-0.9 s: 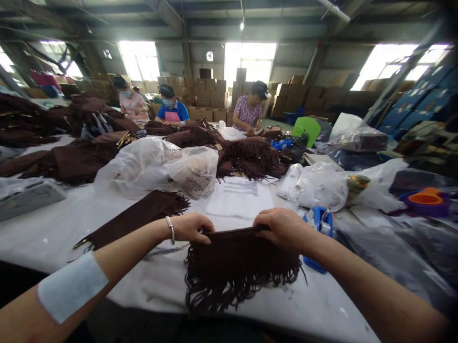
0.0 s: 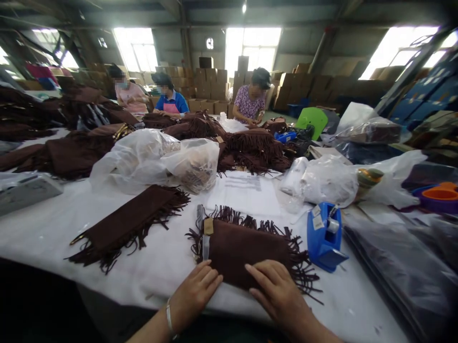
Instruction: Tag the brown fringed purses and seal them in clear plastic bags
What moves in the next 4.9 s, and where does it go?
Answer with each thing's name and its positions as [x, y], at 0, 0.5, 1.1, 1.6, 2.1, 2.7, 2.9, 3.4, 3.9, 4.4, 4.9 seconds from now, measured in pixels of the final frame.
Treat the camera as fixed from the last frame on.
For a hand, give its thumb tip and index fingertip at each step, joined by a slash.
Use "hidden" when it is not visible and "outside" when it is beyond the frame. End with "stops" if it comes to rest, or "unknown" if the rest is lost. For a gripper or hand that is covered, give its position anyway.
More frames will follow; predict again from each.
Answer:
brown fringed purse: [249, 251] [252, 253] [251, 255] [251, 257] [254, 259] [252, 259] [250, 257] [252, 258] [250, 257] [251, 255] [252, 253]
left hand: [213, 287]/[226, 280] [204, 261]/[206, 267] [216, 224]/[214, 219] [167, 234]/[164, 221] [190, 320]/[189, 316] [202, 290]/[200, 300] [201, 287]/[202, 291] [200, 283]/[204, 286] [196, 283]/[200, 286] [191, 218]/[199, 218] [172, 310]/[168, 322]
right hand: [255, 292]/[248, 271] [230, 268]/[226, 246] [221, 287]/[212, 283] [206, 297]/[197, 265] [219, 281]/[202, 261] [207, 304]/[204, 276] [211, 308]/[205, 281] [215, 296]/[208, 281] [219, 265]/[216, 238] [215, 264]/[205, 250] [224, 264]/[209, 249]

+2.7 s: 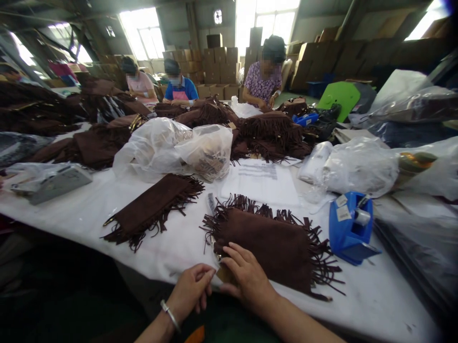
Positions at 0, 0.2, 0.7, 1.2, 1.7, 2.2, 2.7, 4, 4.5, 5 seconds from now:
left hand: [220, 272]/[218, 280] [219, 270]/[220, 273] [217, 266]/[221, 268] [214, 265]/[218, 268] [206, 205]/[214, 205] [193, 288]/[190, 297] [262, 289]/[262, 297] [235, 230]/[236, 219] [269, 267]/[286, 253] [279, 269]/[305, 264]
right hand: [225, 285]/[221, 259] [229, 288]/[222, 265] [232, 278]/[225, 265] [235, 251]/[232, 225] [231, 249]/[221, 236] [240, 249]/[225, 235] [223, 268]/[220, 236] [234, 297]/[224, 265] [316, 294]/[298, 287] unknown

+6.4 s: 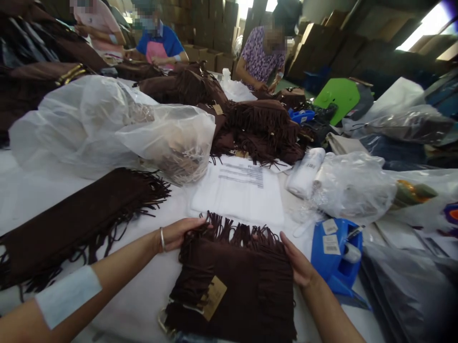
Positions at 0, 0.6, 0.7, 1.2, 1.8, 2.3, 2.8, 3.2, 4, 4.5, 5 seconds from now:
brown fringed purse: [235, 284] [235, 285] [233, 295] [212, 253] [211, 278] [233, 302] [225, 301] [230, 303] [225, 312] [223, 313] [219, 314]
left hand: [207, 221]/[214, 228] [199, 340]/[221, 331] [185, 273]/[199, 271] [209, 231]/[214, 240] [204, 221]/[213, 228] [221, 283]/[225, 289] [226, 241]/[220, 238] [223, 264]/[222, 268] [202, 231]/[200, 234] [165, 264]/[171, 248] [176, 258]/[182, 257]
right hand: [278, 233]/[256, 241] outside/[258, 331] [308, 291]/[293, 277] unknown

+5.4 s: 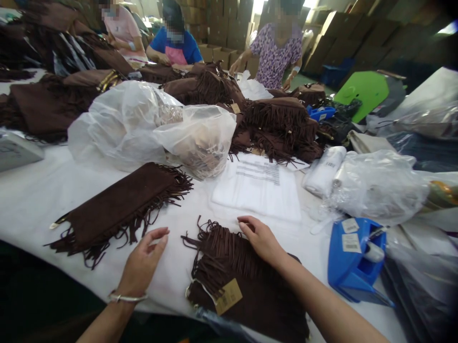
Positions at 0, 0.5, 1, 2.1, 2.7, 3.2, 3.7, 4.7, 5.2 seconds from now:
brown fringed purse: [247, 284] [215, 277] [194, 281] [260, 309] [273, 309] [291, 306] [286, 300] [343, 305] [343, 305]
left hand: [169, 236]/[167, 230] [170, 274]/[185, 276] [181, 251]/[214, 249] [247, 328]/[259, 304] [225, 261]/[233, 244] [221, 249]/[227, 236] [250, 205]/[253, 201] [256, 197]/[252, 197] [265, 204]/[255, 202]
right hand: [239, 222]/[236, 220] [224, 253]/[223, 253] [225, 255]/[225, 256] unknown

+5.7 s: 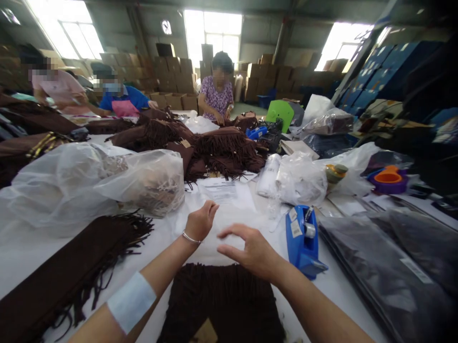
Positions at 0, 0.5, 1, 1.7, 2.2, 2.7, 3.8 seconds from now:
brown fringed purse: [220, 305] [220, 305] [220, 305] hidden hidden outside [226, 246]
clear plastic bag: [218, 217] [224, 223] [227, 233] hidden hidden outside [227, 304]
left hand: [216, 208]/[215, 209] [181, 234]/[184, 227] [196, 248]/[199, 245] unknown
right hand: [224, 242]/[224, 234] [273, 239]/[277, 226] [264, 261]/[257, 261] unknown

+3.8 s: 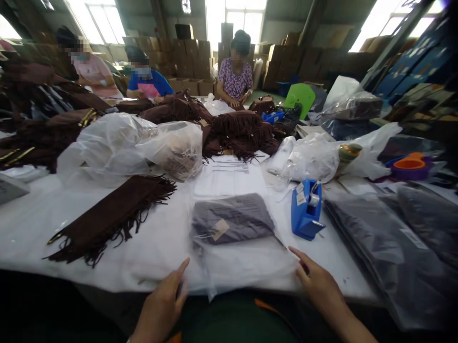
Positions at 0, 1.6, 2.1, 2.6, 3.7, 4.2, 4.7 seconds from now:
clear plastic bag: [235, 238] [264, 181] [264, 181] [264, 181] [232, 236] [236, 232] [232, 240]
small white desiccant packet: hidden hidden [315, 164] [290, 216] [269, 258] [253, 239] [243, 227]
right hand: [297, 262]/[290, 247] [319, 175]/[312, 180] [313, 160]/[312, 162] [293, 207]/[300, 221] [275, 243]/[270, 246] unknown

